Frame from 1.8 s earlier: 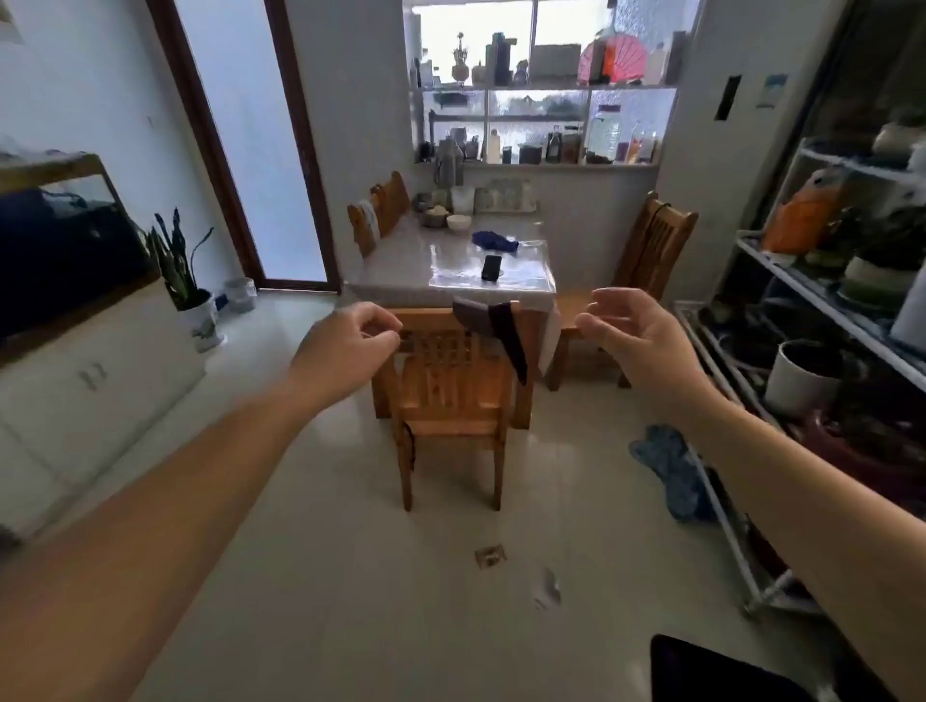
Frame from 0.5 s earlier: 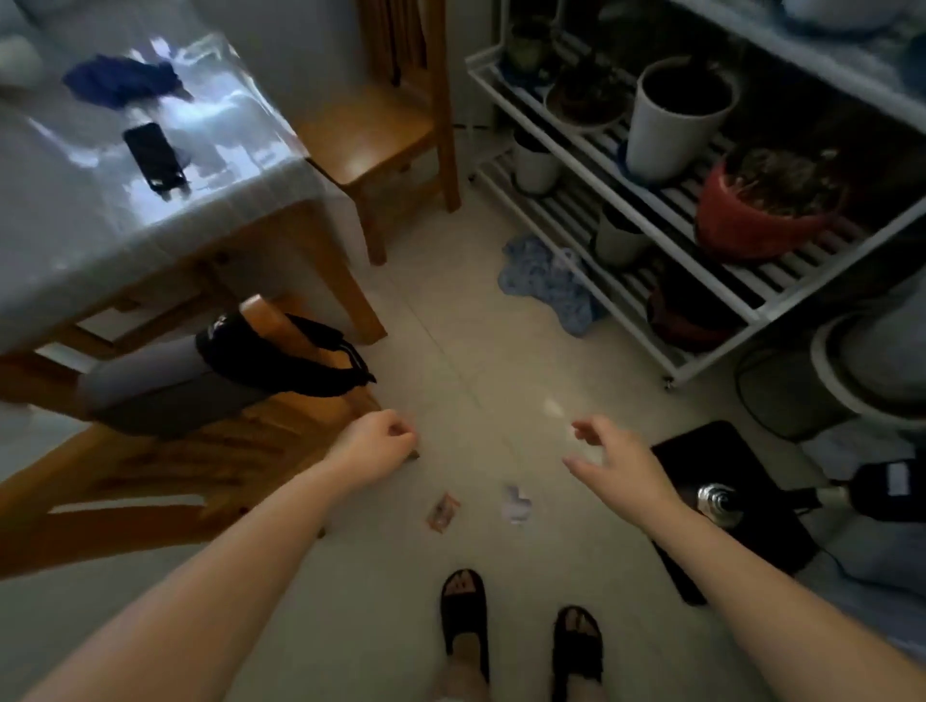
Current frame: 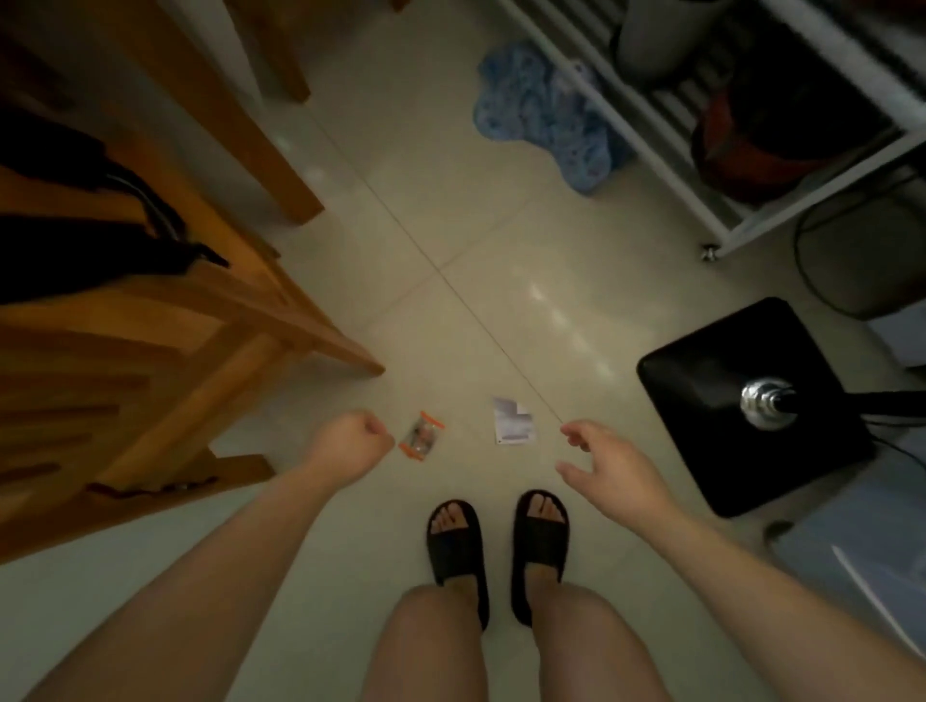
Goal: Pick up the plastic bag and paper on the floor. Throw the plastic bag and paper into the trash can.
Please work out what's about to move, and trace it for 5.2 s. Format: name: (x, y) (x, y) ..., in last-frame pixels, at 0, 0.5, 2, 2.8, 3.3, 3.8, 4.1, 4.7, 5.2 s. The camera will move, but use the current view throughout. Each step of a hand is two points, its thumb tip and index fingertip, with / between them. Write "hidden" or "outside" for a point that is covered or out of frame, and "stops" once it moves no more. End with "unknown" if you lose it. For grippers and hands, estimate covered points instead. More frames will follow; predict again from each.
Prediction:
clear plastic bag with orange edges: (421, 436) (421, 436) (405, 330) hidden hidden hidden hidden hidden hidden
white printed paper: (512, 421) (512, 421) (512, 276) hidden hidden hidden hidden hidden hidden
left hand: (389, 436)/(388, 439) (419, 440)/(410, 429) (420, 334)/(386, 314) unknown
right hand: (556, 462)/(562, 425) (526, 421)/(530, 400) (543, 261)/(542, 256) unknown

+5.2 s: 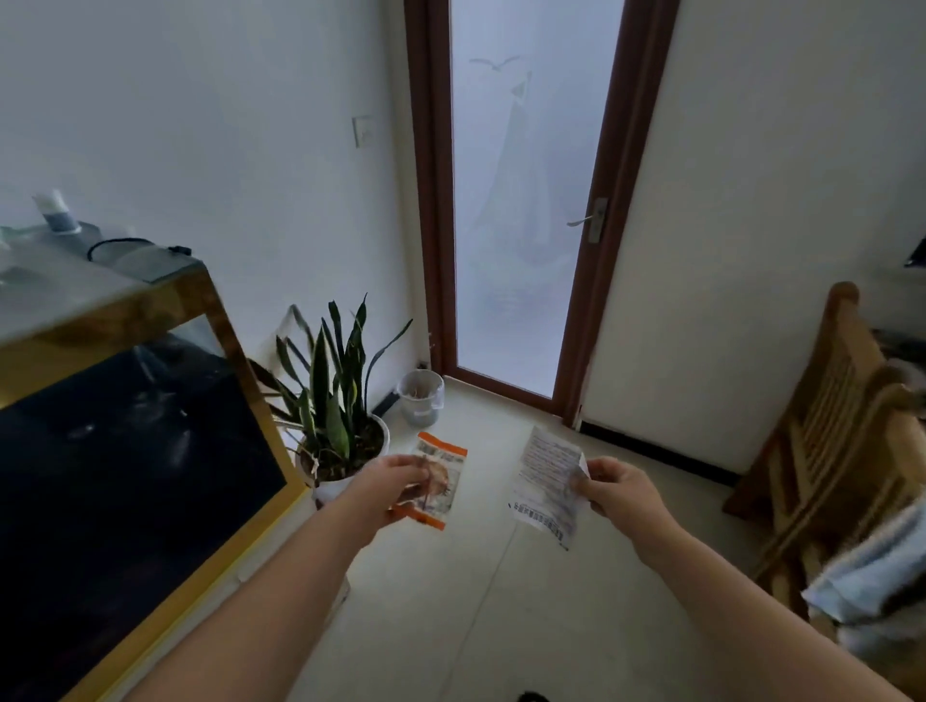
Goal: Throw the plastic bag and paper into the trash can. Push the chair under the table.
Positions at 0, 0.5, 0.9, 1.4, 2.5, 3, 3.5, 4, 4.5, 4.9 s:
clear plastic bag with orange edges: (433, 481) (466, 344) (445, 298) (434, 284) (424, 341) (418, 365) hidden hidden hidden hidden
white printed paper: (548, 485) (541, 344) (502, 301) (475, 285) (449, 339) (425, 368) (425, 368) (425, 368) hidden hidden
left hand: (424, 477)/(428, 465) (459, 341)/(461, 337) (441, 295)/(442, 295) (430, 284)/(432, 281) (421, 341)/(421, 342) (416, 363)/(412, 363) (419, 297)/(403, 298) (429, 232)/(417, 220) (492, 206)/(489, 189) (581, 203)/(588, 180)
right hand: (569, 478)/(566, 476) (553, 336)/(554, 333) (511, 292)/(512, 291) (482, 274)/(480, 273) (453, 329)/(451, 330) (435, 362)/(437, 359) (438, 289)/(439, 283) (461, 212)/(467, 207) (521, 196)/(543, 189) (601, 215)/(640, 213)

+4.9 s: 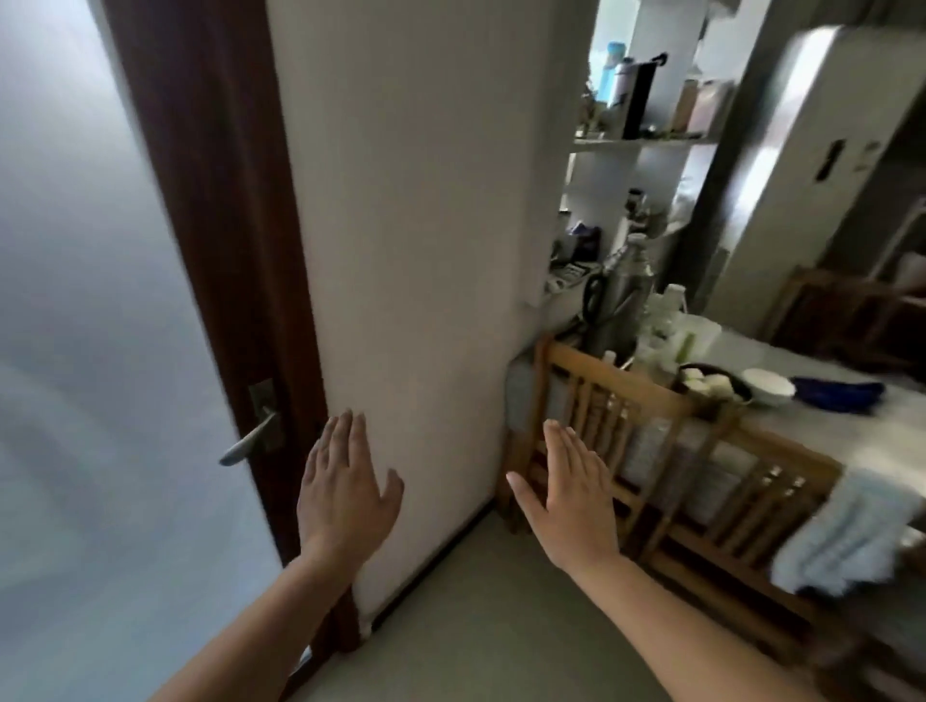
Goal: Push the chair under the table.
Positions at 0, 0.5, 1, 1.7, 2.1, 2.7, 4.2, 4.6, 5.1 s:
left hand: (396, 456)/(353, 402) (887, 518)/(835, 438) outside outside outside outside outside outside outside
right hand: (513, 468)/(549, 418) outside outside outside outside outside outside outside outside

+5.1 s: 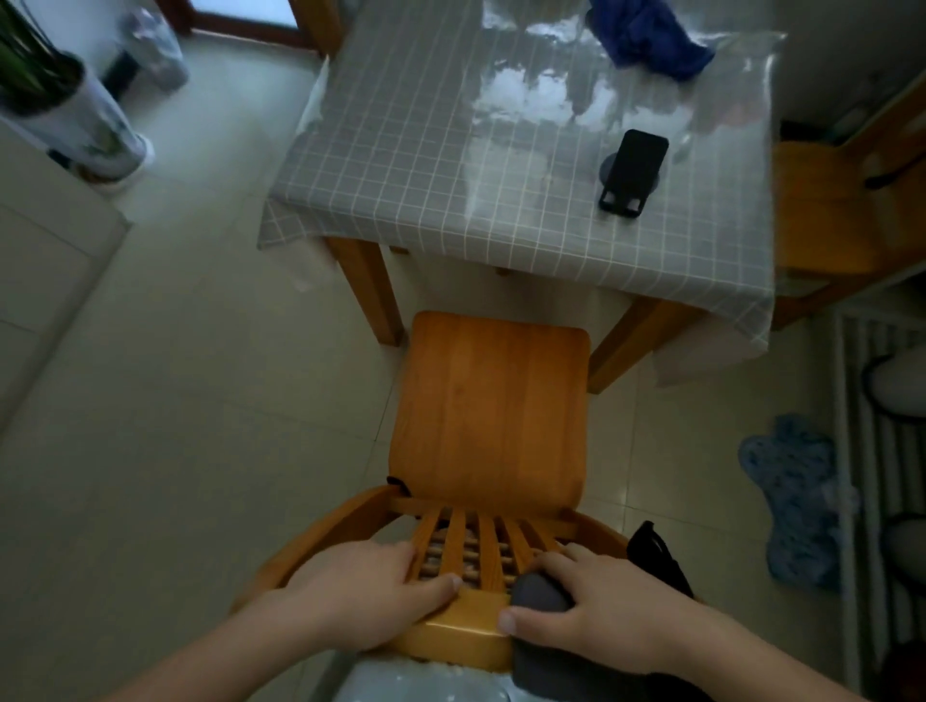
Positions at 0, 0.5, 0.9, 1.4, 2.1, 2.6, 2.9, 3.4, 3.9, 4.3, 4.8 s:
wooden chair with a cap on it: (485, 499) (492, 475) (480, 419) (459, 333) (459, 269) (477, 246) (478, 237) (478, 237) (478, 237) hidden hidden
left hand: (469, 572)/(427, 586) (497, 573)/(460, 553) (477, 473)/(428, 483) (425, 285)/(411, 309) (450, 211)/(425, 246) (468, 214)/(442, 240) (487, 143)/(479, 180) outside outside outside outside
right hand: (490, 609)/(508, 575) (502, 586)/(528, 541) (485, 484)/(513, 465) (442, 293)/(474, 326) (469, 205)/(495, 256) (499, 185)/(511, 247) (523, 150)/(526, 160) (740, 15)/outside outside outside outside

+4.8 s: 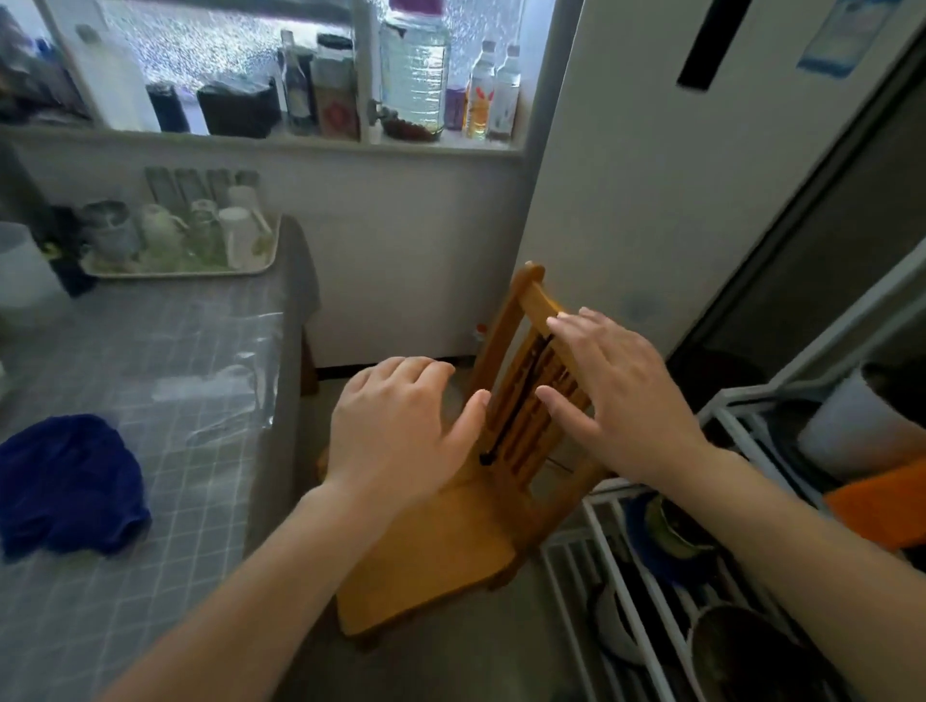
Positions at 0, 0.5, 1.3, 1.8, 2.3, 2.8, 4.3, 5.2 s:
wooden chair with a black cord: (485, 478) (485, 478) (488, 452) (492, 458) (482, 459) (445, 480) (427, 491) (358, 438)
left hand: (485, 392)/(451, 373) (544, 309)/(508, 315) (602, 339)/(557, 379) (594, 335)/(555, 392) (573, 333)/(539, 390) (518, 353)/(509, 419) (457, 360)/(440, 412) (343, 292)/(330, 333)
right hand: (537, 387)/(550, 321) (548, 299)/(518, 276) (560, 346)/(525, 356) (560, 350)/(526, 366) (536, 350)/(520, 360) (481, 357)/(485, 369) (438, 349)/(446, 359) (320, 290)/(327, 308)

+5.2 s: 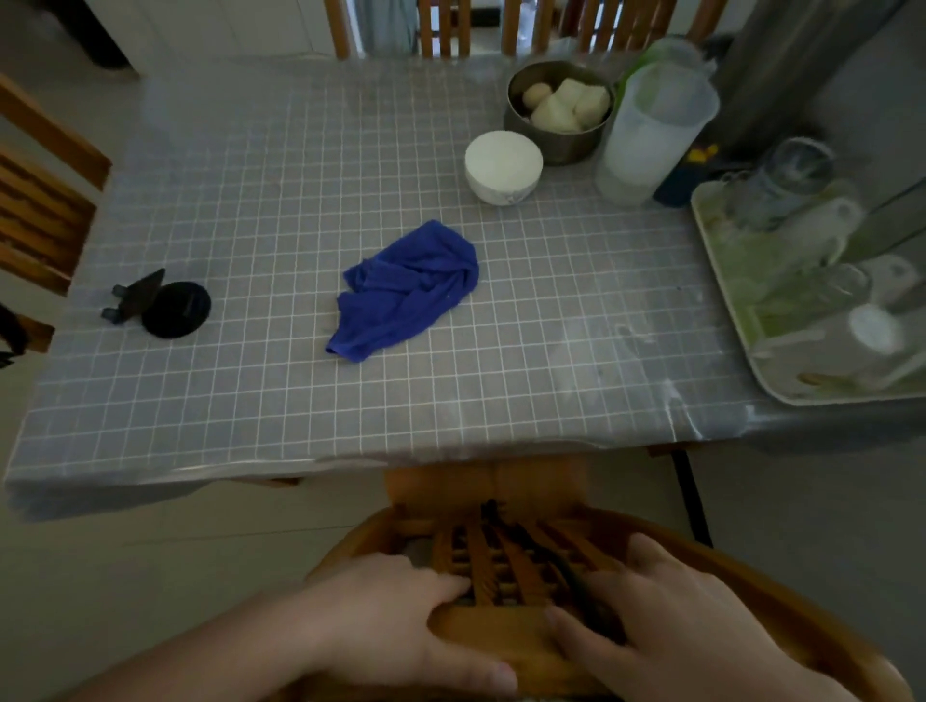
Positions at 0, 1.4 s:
wooden chair with a black cord: (499, 550) (590, 483)
left hand: (526, 669)/(505, 585) (630, 547)/(570, 500)
right hand: (527, 603)/(549, 587) (647, 479)/(640, 501)

